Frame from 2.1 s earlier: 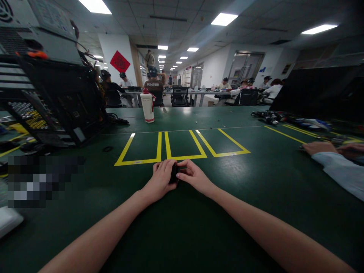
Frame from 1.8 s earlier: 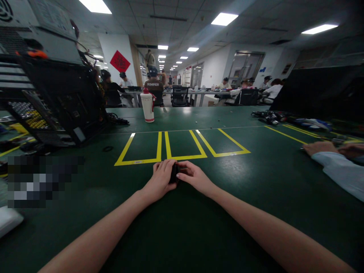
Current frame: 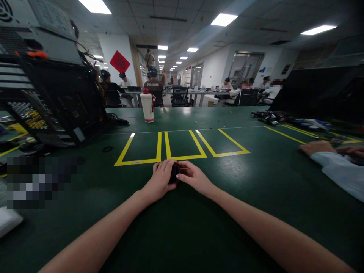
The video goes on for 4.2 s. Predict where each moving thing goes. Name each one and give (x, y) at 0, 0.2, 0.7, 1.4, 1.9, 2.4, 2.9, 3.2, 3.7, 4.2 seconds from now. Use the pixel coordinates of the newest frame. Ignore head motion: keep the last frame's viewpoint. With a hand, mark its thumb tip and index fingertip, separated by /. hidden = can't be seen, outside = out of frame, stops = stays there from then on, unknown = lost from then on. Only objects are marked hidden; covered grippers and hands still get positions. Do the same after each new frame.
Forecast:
black round plastic body: (172, 174) (172, 174) (172, 174) (172, 174) (172, 174) (172, 173) (172, 173) (172, 173) (171, 172) (166, 169)
left hand: (175, 181)/(179, 164) (175, 181)/(178, 164) (175, 181)/(178, 164) (175, 181)/(178, 163) (175, 181)/(178, 164) (175, 181)/(178, 164) (175, 181)/(179, 164) (173, 181)/(178, 164) (175, 180)/(176, 162) (175, 174)/(168, 159)

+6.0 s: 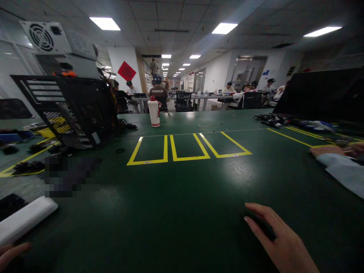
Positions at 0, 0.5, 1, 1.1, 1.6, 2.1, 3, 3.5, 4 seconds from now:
black round plastic body: hidden hidden (111, 231) (135, 207) (178, 164) (175, 165) stops
thin black round cap: (264, 227) (248, 226) (233, 225) (220, 214) (183, 165) stops

